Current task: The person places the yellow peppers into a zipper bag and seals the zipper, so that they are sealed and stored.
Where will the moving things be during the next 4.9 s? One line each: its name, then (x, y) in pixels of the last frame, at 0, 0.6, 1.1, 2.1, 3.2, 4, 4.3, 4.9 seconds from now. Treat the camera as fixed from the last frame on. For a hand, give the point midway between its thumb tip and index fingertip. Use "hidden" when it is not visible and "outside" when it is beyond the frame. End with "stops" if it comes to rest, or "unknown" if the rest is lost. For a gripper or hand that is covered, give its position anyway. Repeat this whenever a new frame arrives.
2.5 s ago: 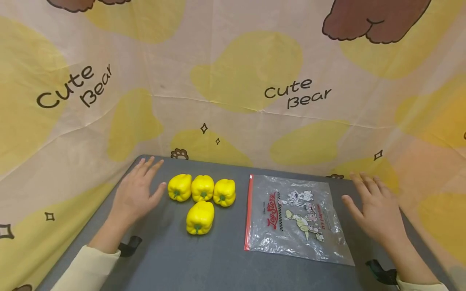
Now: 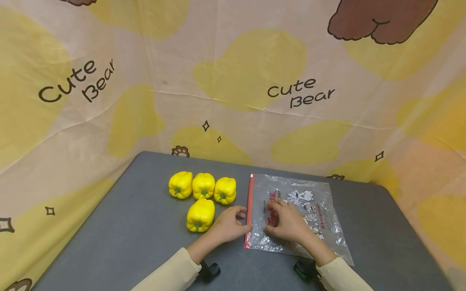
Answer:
left hand: (247, 219) (247, 220) (248, 218) (252, 221) (257, 216) (248, 216) (232, 212) (202, 211)

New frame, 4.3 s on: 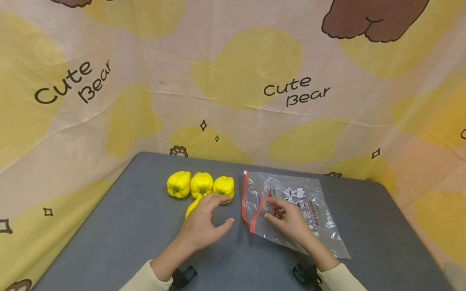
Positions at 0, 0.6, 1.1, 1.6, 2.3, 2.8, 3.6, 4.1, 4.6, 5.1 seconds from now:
yellow bell pepper: (194, 210) (199, 212) (200, 211) (199, 209) (227, 208) (244, 207) (255, 210) (259, 210) (262, 211) (265, 213)
left hand: (229, 210) (200, 210) (200, 211) (197, 210) (220, 206) (237, 204) (249, 204) (252, 206) (256, 207) (257, 208)

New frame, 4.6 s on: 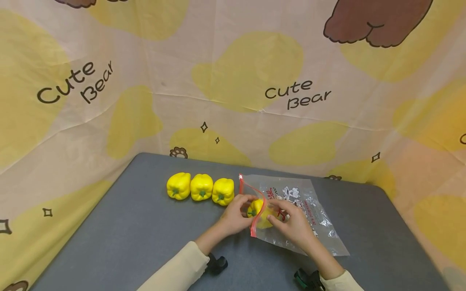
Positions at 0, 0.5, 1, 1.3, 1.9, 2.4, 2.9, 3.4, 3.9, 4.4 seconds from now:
yellow bell pepper: (262, 213) (265, 215) (268, 217) (270, 217) stops
left hand: (256, 209) (258, 210) (259, 211) (261, 211) (258, 210) (251, 210) (244, 206) (235, 194) (229, 188) (229, 187)

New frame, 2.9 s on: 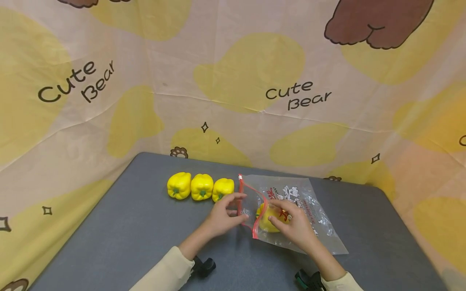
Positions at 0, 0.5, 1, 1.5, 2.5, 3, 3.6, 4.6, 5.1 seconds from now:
yellow bell pepper: (224, 189) (224, 189) (227, 190) (226, 188) (227, 196) (236, 207) (248, 215) (249, 213) (255, 212)
left hand: (244, 206) (235, 194) (230, 188) (229, 187) (225, 193) (231, 201) (242, 207) stops

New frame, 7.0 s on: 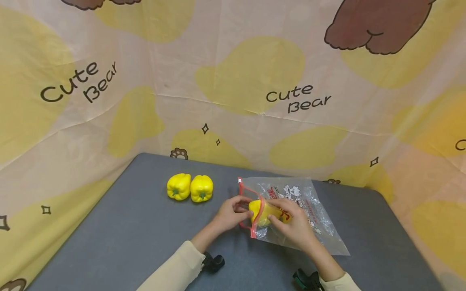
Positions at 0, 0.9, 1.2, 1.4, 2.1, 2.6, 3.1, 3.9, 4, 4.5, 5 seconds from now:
yellow bell pepper: (178, 187) (178, 187) (178, 187) (178, 187) (182, 185) (180, 187) (179, 187) (176, 189) (176, 190) (178, 192) (194, 198)
left hand: (250, 207) (234, 197) (225, 195) (217, 194) (186, 183) (177, 183) (176, 182) (172, 185) (171, 186) (171, 187) (186, 193)

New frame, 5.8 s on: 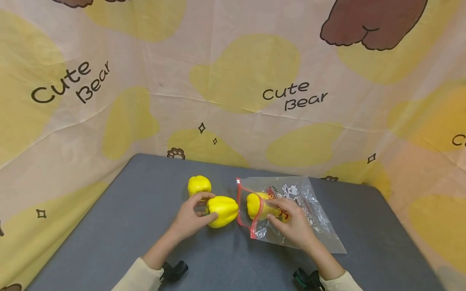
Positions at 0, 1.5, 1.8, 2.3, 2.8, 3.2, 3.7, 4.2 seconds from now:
yellow bell pepper: (222, 211) (246, 212) (245, 214) (250, 214) (257, 215) (259, 216) stops
left hand: (214, 206) (237, 208) (236, 209) (242, 208) (245, 209) (248, 211) (252, 212) (244, 209)

